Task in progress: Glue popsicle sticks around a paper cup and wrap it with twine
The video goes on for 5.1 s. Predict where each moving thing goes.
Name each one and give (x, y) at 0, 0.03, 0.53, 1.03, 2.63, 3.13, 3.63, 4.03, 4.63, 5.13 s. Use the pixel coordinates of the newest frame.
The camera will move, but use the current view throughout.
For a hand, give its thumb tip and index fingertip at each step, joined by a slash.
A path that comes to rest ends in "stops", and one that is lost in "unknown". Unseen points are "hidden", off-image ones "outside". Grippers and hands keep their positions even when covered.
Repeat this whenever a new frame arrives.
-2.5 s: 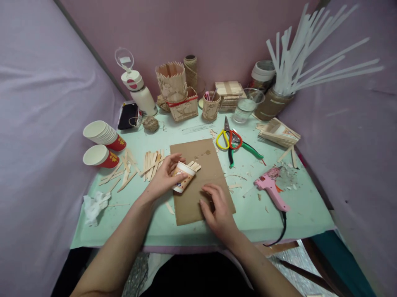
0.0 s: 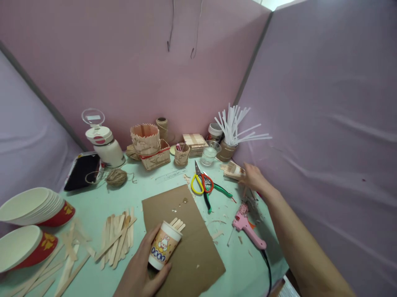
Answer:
printed paper cup with glued sticks: (165, 245) (165, 245) (165, 245) (165, 244) (165, 244) (168, 241) (171, 237) (174, 233) (176, 236) (176, 236)
loosely banded bundle of popsicle sticks: (234, 172) (233, 172) (235, 173) (228, 180) stops
small bunch of popsicle sticks: hidden hidden hidden hidden (235, 161) (213, 212) (184, 204) (183, 204) (190, 201) (190, 208)
left hand: (162, 257)/(158, 225) (162, 257)/(158, 225) (163, 256)/(159, 225) (163, 255)/(159, 225) (165, 254)/(160, 225) (166, 256)/(162, 228) (173, 253)/(162, 226) (183, 246)/(166, 219) (181, 247)/(171, 218) (184, 251)/(173, 222)
right hand: (239, 180)/(240, 165) (238, 182)/(239, 164) (233, 178)/(238, 173) (229, 166)/(230, 163) (231, 167)/(232, 164) (207, 220)/(213, 229) (189, 213)/(188, 232) (184, 209)/(189, 227) (195, 209)/(193, 215) (195, 209)/(192, 209)

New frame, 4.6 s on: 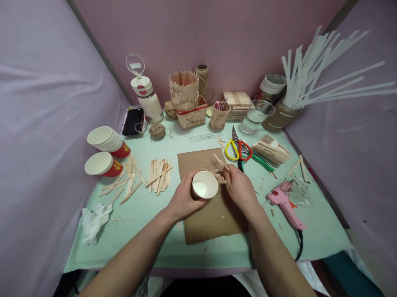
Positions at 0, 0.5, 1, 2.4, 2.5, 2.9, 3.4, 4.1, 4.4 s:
small bunch of popsicle sticks: (220, 163) (218, 169) (220, 174) stops
single popsicle stick: hidden hidden (239, 163) (198, 195) (198, 196) (206, 203) (209, 203) stops
single popsicle stick: hidden hidden hidden hidden hidden hidden (223, 193) (244, 170) (248, 193)
left hand: (208, 196)/(201, 171) (210, 199)/(203, 175) (210, 199)/(202, 176) (211, 204)/(196, 174) (212, 209)/(198, 180) (208, 204)/(204, 203) (205, 200)/(205, 201) stops
right hand: (225, 170)/(223, 175) (226, 169)/(222, 169) (239, 163)/(231, 166) (209, 200)/(204, 199) (208, 201)/(203, 201) (209, 207)/(205, 205) (227, 197)/(230, 202) (258, 188)/(259, 185) (274, 222)/(255, 207)

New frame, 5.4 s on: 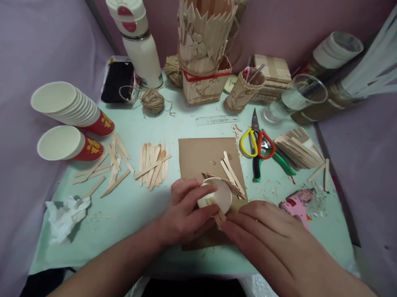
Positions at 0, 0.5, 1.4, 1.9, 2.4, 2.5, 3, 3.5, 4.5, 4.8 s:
printed paper cup with glued sticks: (216, 196) (217, 202) (222, 193) (235, 196) (202, 150) (197, 143) stops
single popsicle stick: (218, 221) (221, 233) (240, 230) (274, 234) (237, 219) (225, 212) (223, 199) (223, 194) (221, 197) (217, 193)
single popsicle stick: (217, 211) (227, 230) (245, 235) (273, 243) (237, 225) (224, 216) (221, 205) (231, 210) (221, 209) (219, 201)
left hand: (213, 211)/(216, 209) (212, 211)/(216, 217) (212, 202)/(218, 188) (222, 203)/(236, 179) (203, 161)/(201, 140) (199, 152)/(194, 131) (214, 201)/(217, 193) (206, 192)/(212, 193) (216, 210)/(214, 205) (216, 209)/(210, 202)
right hand: (242, 241)/(216, 228) (266, 241)/(263, 235) (254, 272)/(243, 254) (323, 241)/(304, 239) (269, 221)/(258, 214) (253, 214)/(245, 208) (237, 207)/(233, 199) (250, 217)/(243, 214) (234, 196)/(237, 185) (225, 186)/(227, 176)

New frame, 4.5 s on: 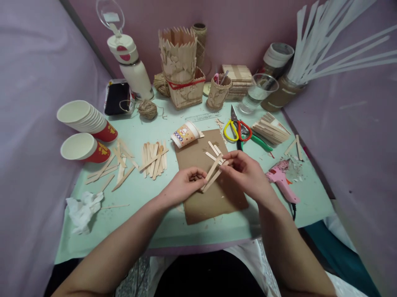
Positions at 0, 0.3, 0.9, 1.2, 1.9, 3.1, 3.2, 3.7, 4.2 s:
single popsicle stick: (212, 171) (208, 168) (207, 168) (207, 169) (202, 169) (205, 167) (204, 169) (202, 169) (199, 168)
single popsicle stick: (213, 180) (210, 174) (210, 172) (210, 172) (206, 169) (209, 167) (208, 168) (207, 175) (208, 175)
left hand: (209, 182)/(208, 180) (209, 181)/(204, 177) (209, 181)/(208, 180) (207, 183)/(210, 184) (202, 174)/(205, 175) (204, 173)/(209, 173) (204, 173)/(208, 174) (199, 175)/(202, 178) (195, 174)/(197, 177)
right hand: (220, 166)/(222, 160) (212, 159)/(214, 155) (211, 158)/(213, 153) (211, 158)/(212, 153) (209, 167)/(201, 164) (209, 171)/(205, 166) (210, 170)/(206, 166) (215, 171)/(210, 171) (221, 167)/(217, 167)

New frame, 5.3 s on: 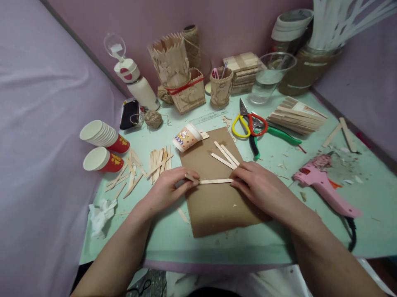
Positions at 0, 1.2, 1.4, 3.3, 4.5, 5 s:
single popsicle stick: (189, 177) (193, 178) (193, 178) (194, 180) (196, 178) (212, 183)
left hand: (195, 181)/(198, 184) (197, 182)/(200, 185) (197, 182)/(199, 184) (196, 182)/(198, 185) (198, 183)/(201, 182) (201, 182)/(207, 176)

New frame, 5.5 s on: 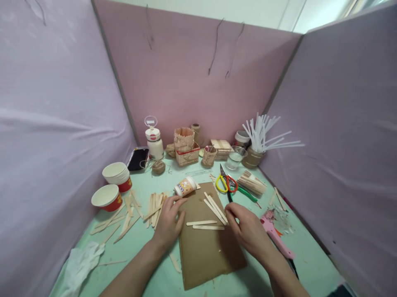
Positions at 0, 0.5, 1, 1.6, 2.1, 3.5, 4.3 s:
flat banded pack of popsicle sticks: (221, 145) (218, 143) (216, 144) (237, 148) (227, 213) (231, 202) (231, 216)
left hand: (182, 209)/(188, 200) (183, 210)/(189, 206) (183, 212)/(190, 209) (187, 208)/(187, 200) (225, 202)/(228, 202) (227, 196)/(232, 194) (228, 200)/(231, 198)
right hand: (228, 208)/(226, 218) (218, 142)/(219, 138) (212, 145)/(213, 142) (241, 147)/(239, 150) (246, 184)/(240, 184) (252, 192)/(249, 188) (232, 209)/(235, 207)

